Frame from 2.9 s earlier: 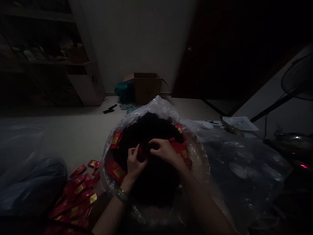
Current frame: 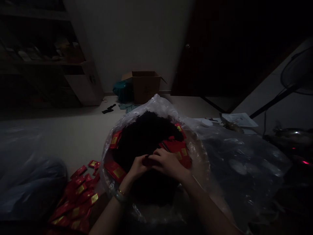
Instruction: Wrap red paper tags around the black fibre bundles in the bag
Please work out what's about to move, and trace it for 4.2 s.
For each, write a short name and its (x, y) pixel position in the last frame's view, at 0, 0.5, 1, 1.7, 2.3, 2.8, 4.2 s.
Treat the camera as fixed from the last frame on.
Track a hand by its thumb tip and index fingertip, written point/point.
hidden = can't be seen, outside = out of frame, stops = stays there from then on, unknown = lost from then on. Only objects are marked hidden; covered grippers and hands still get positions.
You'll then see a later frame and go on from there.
red foil packet with gold label: (147, 161) (147, 161) (147, 168) (144, 162) (145, 166) stops
black corded handheld heat sealer: hidden hidden hidden (165, 153) (157, 155) (154, 157) (155, 155)
left hand: (154, 166)/(153, 160) (152, 164)/(153, 158) (149, 158)/(147, 158) (151, 159)/(150, 156) (153, 163)/(151, 161) (154, 166)/(152, 163) (151, 158)/(151, 155)
right hand: (152, 166)/(149, 161) (152, 164)/(149, 161) (152, 157)/(152, 154) (165, 155)/(167, 144) (155, 158)/(152, 152) (152, 160)/(148, 156) (153, 159)/(150, 156)

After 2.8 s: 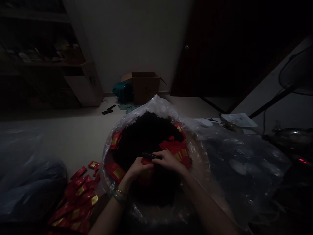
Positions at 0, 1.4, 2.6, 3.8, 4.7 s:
red foil packet with gold label: (146, 170) (146, 169) (146, 171) (151, 182) (156, 184)
black corded handheld heat sealer: (155, 157) (155, 155) (154, 156) (163, 166) (164, 172)
left hand: (154, 166)/(152, 163) (152, 158)/(151, 156) (150, 158)/(148, 150) (153, 161)/(151, 161) (152, 162)/(153, 161)
right hand: (152, 160)/(149, 156) (154, 159)/(150, 156) (152, 159)/(148, 156) (159, 166)/(159, 159) (170, 153)/(170, 148)

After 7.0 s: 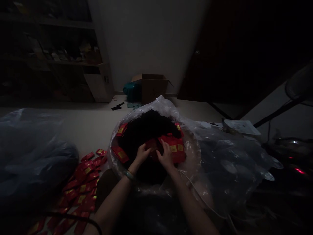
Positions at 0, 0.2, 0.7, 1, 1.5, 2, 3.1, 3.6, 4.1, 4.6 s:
red foil packet with gold label: (153, 148) (151, 154) (154, 153) (155, 152) (154, 150) (153, 151) (157, 153) (154, 152) (144, 147) (143, 146)
left hand: (153, 148)/(153, 144) (152, 152)/(153, 151) (150, 150)/(148, 143) (152, 152)/(152, 150) (151, 152)/(152, 149) (150, 149)/(151, 148) (156, 160)/(157, 146) (151, 154)/(152, 147) (148, 150)/(143, 142) (146, 148)/(142, 140)
right hand: (158, 149)/(159, 139) (154, 150)/(149, 142) (161, 156)/(157, 152) (162, 149)/(166, 139) (160, 147)/(162, 149) (158, 148)/(159, 152) (159, 147)/(155, 150) (162, 145)/(154, 150) (157, 159)/(152, 153) (147, 172)/(146, 154)

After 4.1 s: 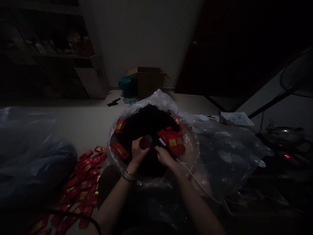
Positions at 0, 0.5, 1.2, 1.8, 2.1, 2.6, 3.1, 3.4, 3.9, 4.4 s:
red foil packet with gold label: (145, 143) (143, 142) (143, 142) (148, 139) (149, 139) (149, 141) (149, 143) (149, 140) (146, 135) (148, 138)
left hand: (148, 146)/(143, 138) (146, 144)/(141, 136) (146, 144)/(141, 136) (152, 144)/(145, 132) (146, 140)/(148, 132) (146, 138)/(149, 139) (147, 136)/(148, 138) (146, 134)/(147, 135) (149, 140)/(146, 129) (149, 146)/(148, 138)
right hand: (157, 154)/(152, 148) (148, 166)/(146, 149) (151, 151)/(148, 148) (153, 133)/(152, 130) (152, 133)/(151, 130) (150, 133)/(148, 130) (150, 134)/(147, 131) (147, 129)/(143, 127) (151, 131)/(144, 124) (149, 130)/(146, 123)

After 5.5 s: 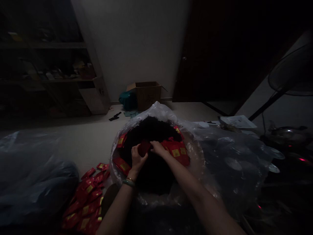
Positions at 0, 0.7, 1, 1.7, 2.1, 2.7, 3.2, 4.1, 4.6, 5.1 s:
red foil packet with gold label: (143, 149) (142, 150) (142, 150) (144, 152) (147, 159) (148, 151) (151, 154) (150, 153) (151, 162) (149, 162)
left hand: (145, 152)/(141, 144) (146, 152)/(141, 144) (146, 152)/(141, 145) (149, 152)/(146, 145) (148, 148)/(148, 148) (152, 155)/(151, 152) (154, 158)/(153, 156) (151, 152)/(151, 149) (149, 151)/(149, 152) (154, 157)/(153, 154)
right hand: (150, 149)/(147, 146) (148, 142)/(143, 139) (143, 148)/(145, 146) (146, 150)/(144, 149) (149, 147)/(147, 147) (149, 142)/(147, 138) (151, 144)/(149, 141) (152, 149)/(154, 147) (152, 151)/(153, 150) (154, 149)/(154, 151)

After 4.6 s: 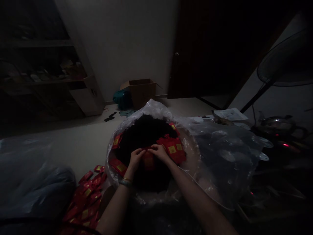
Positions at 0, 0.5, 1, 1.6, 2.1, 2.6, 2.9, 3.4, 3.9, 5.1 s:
black corded handheld heat sealer: hidden hidden (162, 153) (154, 153) (155, 152) (155, 152) (154, 152) (154, 152) (154, 152) (166, 155)
left hand: (146, 150)/(145, 151) (151, 155)/(149, 153) (149, 154)/(148, 152) (152, 159)/(151, 156) (152, 158)/(151, 157) (153, 159)/(152, 158) (153, 159)/(151, 157) (153, 158)/(151, 157) (153, 159)/(151, 158) (146, 150)/(147, 154)
right hand: (148, 150)/(149, 148) (151, 148)/(151, 149) (161, 156)/(162, 148) (154, 156)/(152, 154) (155, 155)/(152, 154) (156, 156)/(153, 153) (155, 155)/(152, 152) (153, 155)/(151, 153) (153, 155)/(151, 154) (148, 150)/(148, 152)

